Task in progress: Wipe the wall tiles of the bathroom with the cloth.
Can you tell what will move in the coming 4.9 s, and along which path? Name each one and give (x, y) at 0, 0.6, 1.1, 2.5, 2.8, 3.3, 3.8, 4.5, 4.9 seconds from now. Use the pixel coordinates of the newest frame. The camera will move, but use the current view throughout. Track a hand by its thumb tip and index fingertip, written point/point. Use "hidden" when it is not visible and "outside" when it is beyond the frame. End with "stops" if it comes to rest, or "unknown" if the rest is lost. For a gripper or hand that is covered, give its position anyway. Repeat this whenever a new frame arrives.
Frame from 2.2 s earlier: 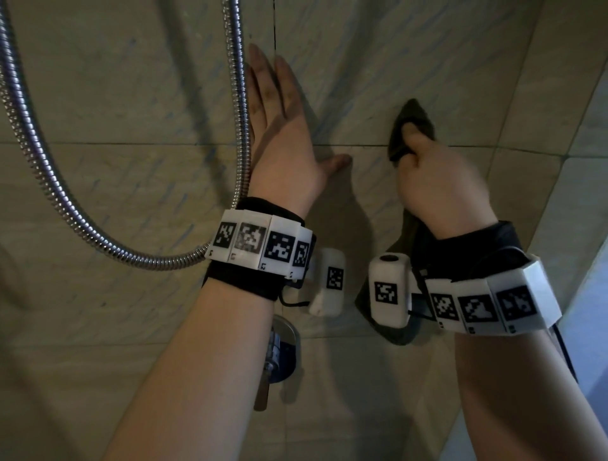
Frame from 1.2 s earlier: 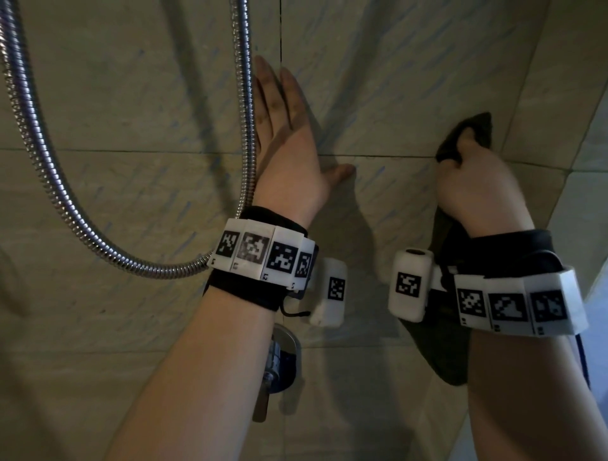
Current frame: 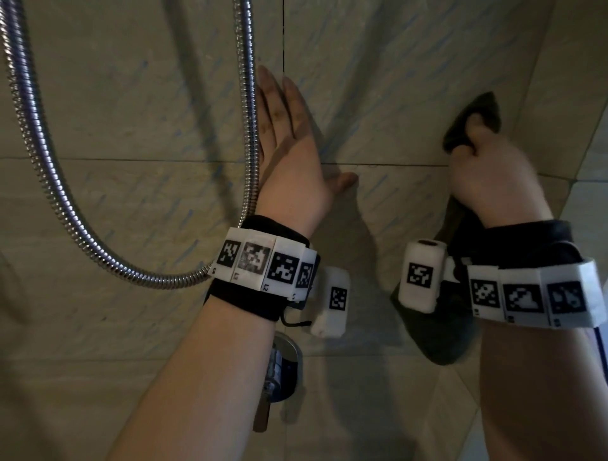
dark green cloth: (456, 226) (423, 223) (453, 232) (397, 243) (378, 255) (389, 289) (403, 278) (352, 274) (360, 251)
left hand: (355, 169)/(278, 78) (352, 169)/(276, 81) (350, 167)/(277, 78) (344, 141)/(356, 117) (344, 142)/(379, 157) (364, 160)/(395, 217) (388, 218)/(395, 230) (327, 156)/(347, 161) (362, 149)/(354, 147)
right hand: (458, 146)/(467, 110) (414, 137)/(412, 99) (463, 158)/(499, 123) (403, 144)/(375, 145) (401, 160)/(365, 161) (394, 187)/(378, 200) (447, 146)/(439, 125) (449, 115)/(511, 80) (440, 118)/(503, 79)

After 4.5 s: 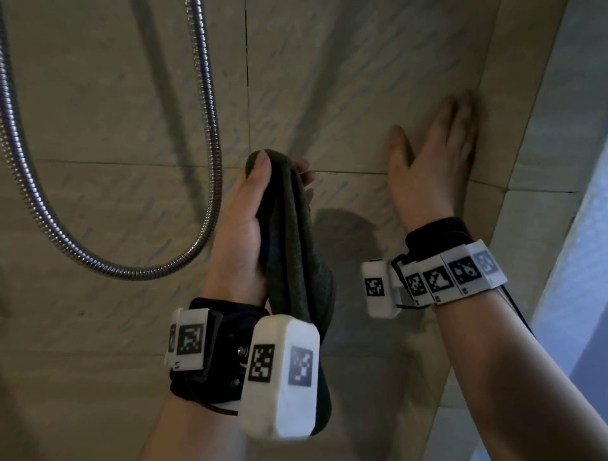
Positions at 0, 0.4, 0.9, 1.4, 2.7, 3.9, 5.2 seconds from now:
dark green cloth: (296, 271) (308, 250) (333, 163) (308, 174) (335, 158) (269, 169) (273, 154)
left hand: (271, 162)/(295, 167) (310, 157)/(302, 155) (336, 196)/(333, 167) (308, 208)/(307, 180) (329, 191)/(336, 159) (281, 201)/(268, 170) (283, 188)/(273, 152)
right hand: (402, 128)/(458, 97) (393, 130)/(451, 96) (394, 134)/(449, 98) stops

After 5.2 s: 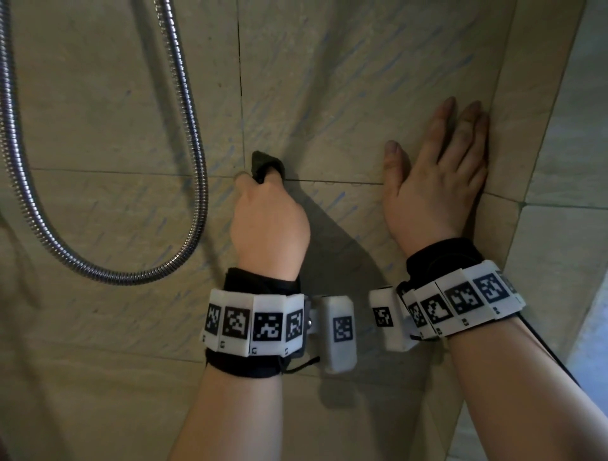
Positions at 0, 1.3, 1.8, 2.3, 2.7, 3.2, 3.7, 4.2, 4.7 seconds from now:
dark green cloth: (266, 163) (261, 161) (264, 138) (267, 99) (262, 98) (303, 138) (275, 141) (335, 254) (319, 119)
left hand: (274, 198)/(269, 161) (278, 191)/(265, 167) (275, 174)/(263, 140) (283, 133)/(271, 107) (278, 132)/(268, 106) (308, 176)/(307, 136) (286, 175)/(272, 138) (302, 167)/(305, 133) (320, 154)/(315, 128)

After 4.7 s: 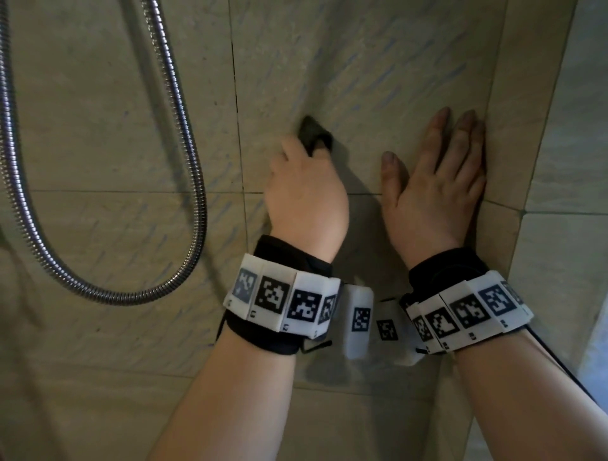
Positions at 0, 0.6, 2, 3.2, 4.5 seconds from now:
dark green cloth: (314, 133) (267, 137) (323, 164) (325, 241) (343, 79)
left hand: (317, 167)/(312, 142) (279, 174)/(268, 149) (325, 200)/(321, 185) (295, 147)/(299, 128) (330, 122)/(329, 113)

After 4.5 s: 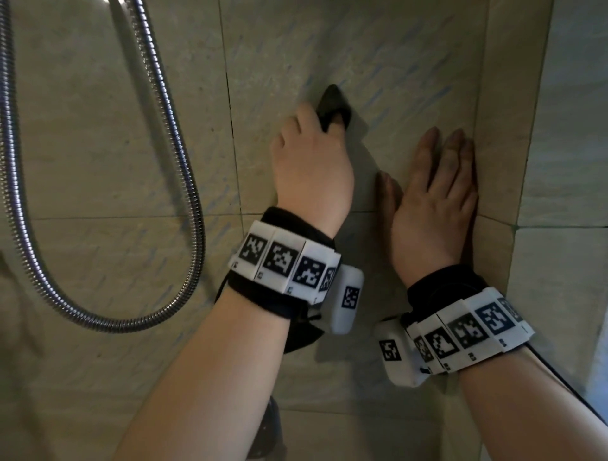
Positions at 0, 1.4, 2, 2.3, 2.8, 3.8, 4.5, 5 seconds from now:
dark green cloth: (333, 104) (304, 122) (275, 129) (296, 274) (287, 148) (246, 126) (248, 109) (261, 120)
left hand: (323, 145)/(322, 135) (304, 159)/(301, 134) (282, 171)/(271, 155) (265, 179)/(265, 141) (281, 189)/(277, 165) (257, 162)/(242, 133) (259, 147)/(243, 117) (264, 161)/(257, 124)

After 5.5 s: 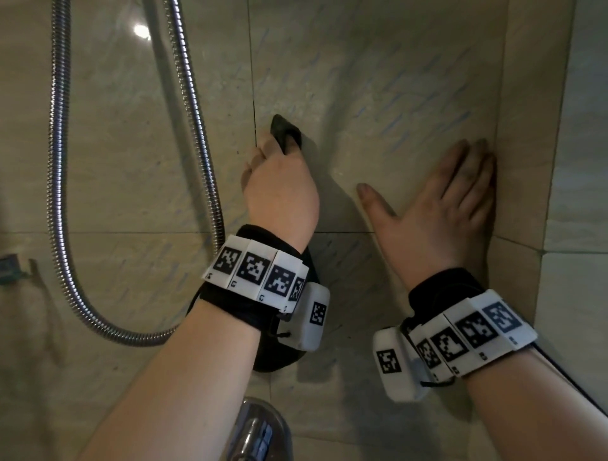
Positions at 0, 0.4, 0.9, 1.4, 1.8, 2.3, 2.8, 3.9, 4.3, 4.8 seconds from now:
dark green cloth: (285, 130) (272, 115) (259, 115) (261, 121) (296, 131) (320, 125) (304, 114) (325, 284) (328, 284) (380, 286)
left hand: (289, 169)/(281, 127) (272, 156)/(269, 119) (264, 155)/(256, 123) (272, 155)/(261, 122) (293, 169)/(289, 131) (310, 160)/(312, 134) (303, 149)/(300, 116) (314, 174)/(345, 164) (324, 196)/(338, 197) (337, 181)/(351, 182)
right hand: (365, 185)/(468, 144) (367, 184)/(464, 147) (369, 184)/(464, 147) (369, 186)/(463, 147) (370, 185)/(463, 148) (373, 184)/(463, 149) (374, 185)/(462, 151) (372, 153)/(325, 171) (339, 225)/(337, 228) (412, 203)/(386, 200)

